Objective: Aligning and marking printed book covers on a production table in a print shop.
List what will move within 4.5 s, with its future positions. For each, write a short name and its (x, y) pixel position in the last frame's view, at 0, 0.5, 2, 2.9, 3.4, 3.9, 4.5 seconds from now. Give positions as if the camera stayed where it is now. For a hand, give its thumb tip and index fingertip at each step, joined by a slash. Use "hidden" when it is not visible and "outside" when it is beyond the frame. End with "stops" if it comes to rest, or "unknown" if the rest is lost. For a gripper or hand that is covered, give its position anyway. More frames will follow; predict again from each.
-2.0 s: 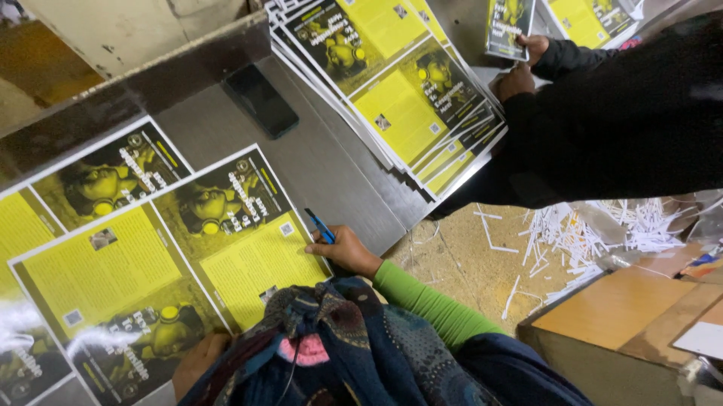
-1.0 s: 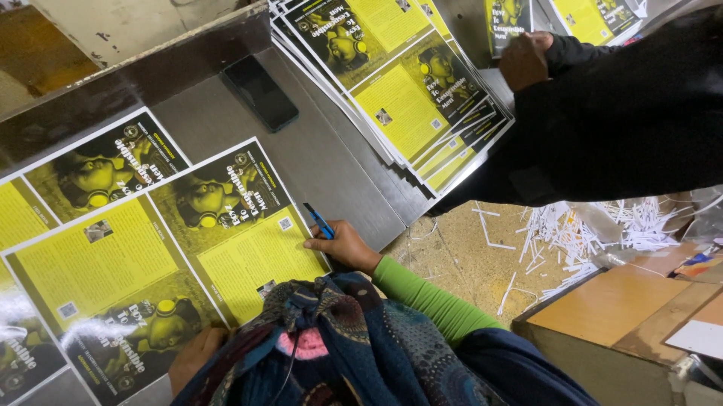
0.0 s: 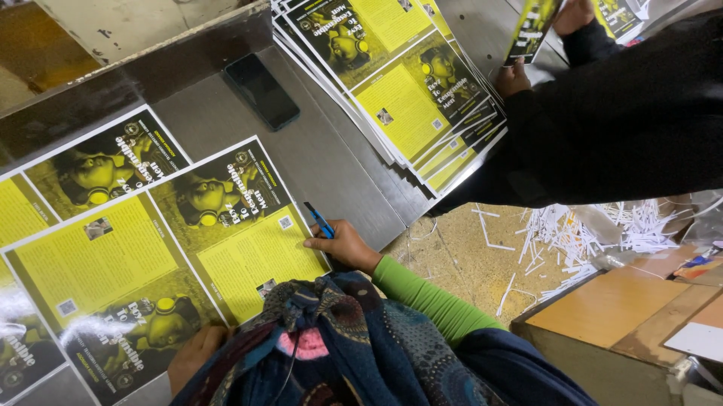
yellow and black book cover sheet with white back: (179, 280) (180, 280) (176, 285) (160, 259) (199, 267) (192, 269) (191, 260)
blue craft knife: (320, 221) (320, 221) (345, 209) (353, 213) (339, 204) (329, 182) (257, 149)
left hand: (236, 335)/(226, 342) (237, 336)/(228, 338) (93, 252)/(59, 220) (217, 319)/(222, 300) (253, 228)/(247, 212) (256, 204)/(242, 148) (249, 178)/(244, 145)
right hand: (305, 244)/(309, 240) (306, 245)/(312, 242) (318, 235)/(321, 229) (351, 194)/(337, 223) (321, 231)/(325, 216) (333, 195)/(327, 186) (266, 162)/(252, 144)

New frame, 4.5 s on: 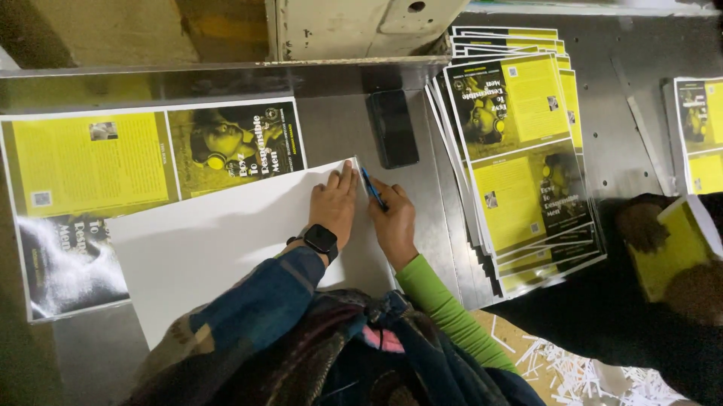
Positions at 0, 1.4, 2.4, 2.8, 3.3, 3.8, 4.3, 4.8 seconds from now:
yellow and black book cover sheet with white back: (258, 257) (256, 258) (253, 261) (250, 258) (249, 254) (247, 253) (258, 263) (263, 299)
blue craft knife: (371, 187) (371, 192) (390, 258) (401, 289) (408, 315) (413, 333) (429, 329) (473, 340)
left hand: (344, 204)/(355, 173) (344, 204)/(353, 176) (366, 247)/(355, 175) (366, 247)/(355, 174) (365, 247)/(355, 170) (363, 247)/(353, 172) (339, 351)/(348, 288) (300, 346)/(336, 319)
right hand: (372, 203)/(369, 181) (374, 206)/(368, 187) (398, 276)/(390, 256) (406, 304)/(398, 286) (412, 331)/(407, 308) (416, 368)/(416, 335) (427, 348)/(426, 341) (438, 347)/(451, 321)

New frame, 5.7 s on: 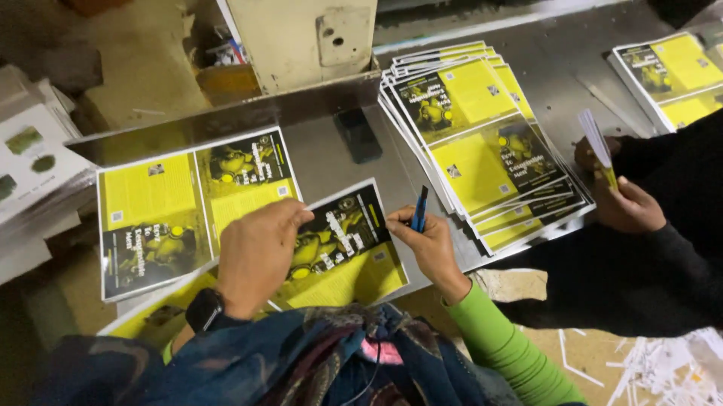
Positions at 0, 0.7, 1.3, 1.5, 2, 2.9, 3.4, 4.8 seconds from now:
yellow and black book cover sheet with white back: (271, 295) (250, 246) (266, 249) (275, 254) (262, 265) (276, 249) (273, 258) (286, 214)
blue craft knife: (419, 211) (455, 278) (499, 303) (433, 243) (449, 218) (453, 227) (450, 216) (410, 222)
left hand: (308, 212)/(312, 222) (244, 171)/(250, 174) (257, 165)/(254, 174) (272, 169)/(267, 181) (243, 180)/(243, 184) (257, 166)/(258, 168) (228, 171)/(233, 178) (226, 296)/(259, 280)
right hand: (381, 225)/(385, 218) (444, 293)/(441, 285) (485, 313)/(491, 294) (402, 265)/(422, 226) (425, 218)/(424, 219) (412, 244)/(429, 218) (419, 215)/(420, 215) (403, 230)/(404, 221)

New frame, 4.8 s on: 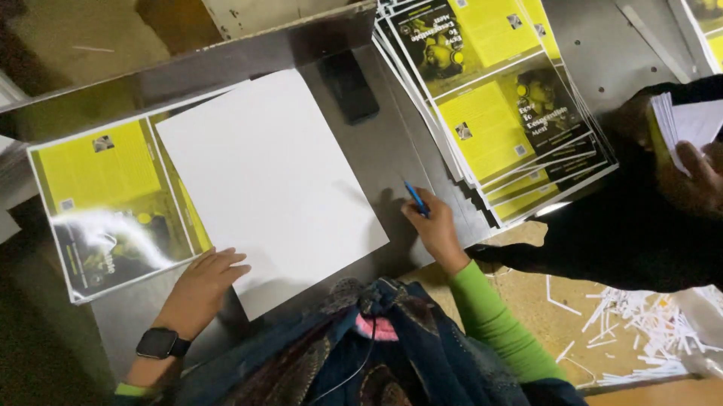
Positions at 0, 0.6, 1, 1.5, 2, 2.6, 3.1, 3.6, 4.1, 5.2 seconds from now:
yellow and black book cover sheet with white back: (271, 189) (264, 176) (258, 178) (256, 177) (255, 178) (264, 179) (277, 188) (285, 199) (276, 220) (227, 254)
blue craft knife: (416, 198) (417, 244) (397, 242) (393, 243) (403, 264) (445, 263) (476, 274) (459, 264) (472, 273) (331, 233)
left hand: (211, 287)/(247, 269) (364, 261)/(373, 222) (365, 262)/(376, 226) (367, 259)/(377, 226) (368, 261)/(375, 227) (308, 285)/(308, 247) (299, 316)/(300, 273) (288, 307)/(298, 286) (227, 324)/(255, 298) (137, 382)/(171, 361)
right hand: (408, 208)/(408, 197) (422, 258)/(423, 239) (402, 254)/(397, 235) (402, 261)/(393, 246) (407, 286)/(403, 266) (447, 280)/(451, 271) (474, 292)/(475, 288) (463, 282)/(459, 282) (448, 270)/(448, 253) (307, 260)/(313, 249)

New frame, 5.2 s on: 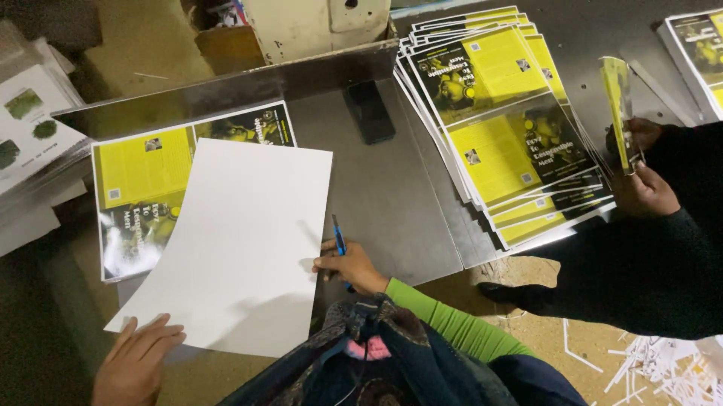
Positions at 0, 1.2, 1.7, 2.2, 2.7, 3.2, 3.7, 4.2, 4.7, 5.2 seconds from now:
yellow and black book cover sheet with white back: (243, 248) (305, 232) (308, 222) (308, 221) (309, 221) (306, 222) (305, 221) (304, 222) (304, 224) (308, 227)
blue craft knife: (339, 239) (382, 193) (369, 158) (330, 130) (333, 132) (335, 135) (341, 145) (352, 161) (362, 178) (376, 171)
left hand: (145, 358)/(179, 341) (316, 201)/(321, 173) (325, 176)/(321, 130) (318, 161)/(320, 136) (318, 157)/(321, 134) (316, 157)/(320, 138) (314, 157)/(321, 128) (313, 167)/(319, 126) (321, 175)/(320, 128) (319, 153)/(308, 122)
right hand: (314, 261)/(321, 254) (374, 204)/(378, 198) (370, 172)/(368, 155) (333, 140)/(327, 127) (334, 140)/(328, 126) (336, 141)/(329, 129) (346, 152)/(337, 139) (355, 167)/(346, 155) (367, 184)/(358, 173) (377, 184)/(378, 175)

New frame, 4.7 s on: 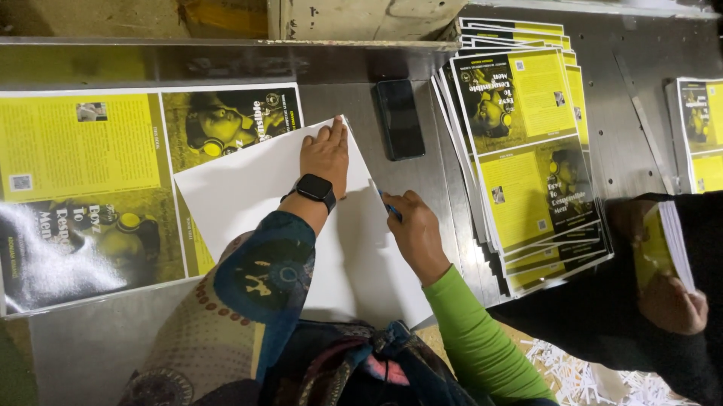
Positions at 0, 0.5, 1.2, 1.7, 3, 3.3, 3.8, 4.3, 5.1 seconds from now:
yellow and black book cover sheet with white back: (307, 248) (313, 253) (325, 254) (321, 255) (298, 245) (284, 242) (286, 237) (286, 238) (280, 234)
blue craft knife: (390, 208) (412, 208) (436, 162) (465, 253) (427, 271) (432, 251) (378, 206) (373, 208) (388, 240)
left hand: (335, 190)/(343, 131) (337, 164)/(330, 122) (377, 128)/(374, 131) (377, 121)/(374, 118) (352, 201)/(357, 159) (349, 245)/(352, 196) (345, 237)/(354, 196) stops
right hand: (394, 217)/(385, 201) (412, 225)/(413, 212) (395, 169)/(404, 164) (431, 266)/(437, 260) (397, 275)/(402, 270) (428, 272)/(428, 251) (379, 217)/(375, 197) (377, 219)/(369, 201) (396, 253)/(387, 237)

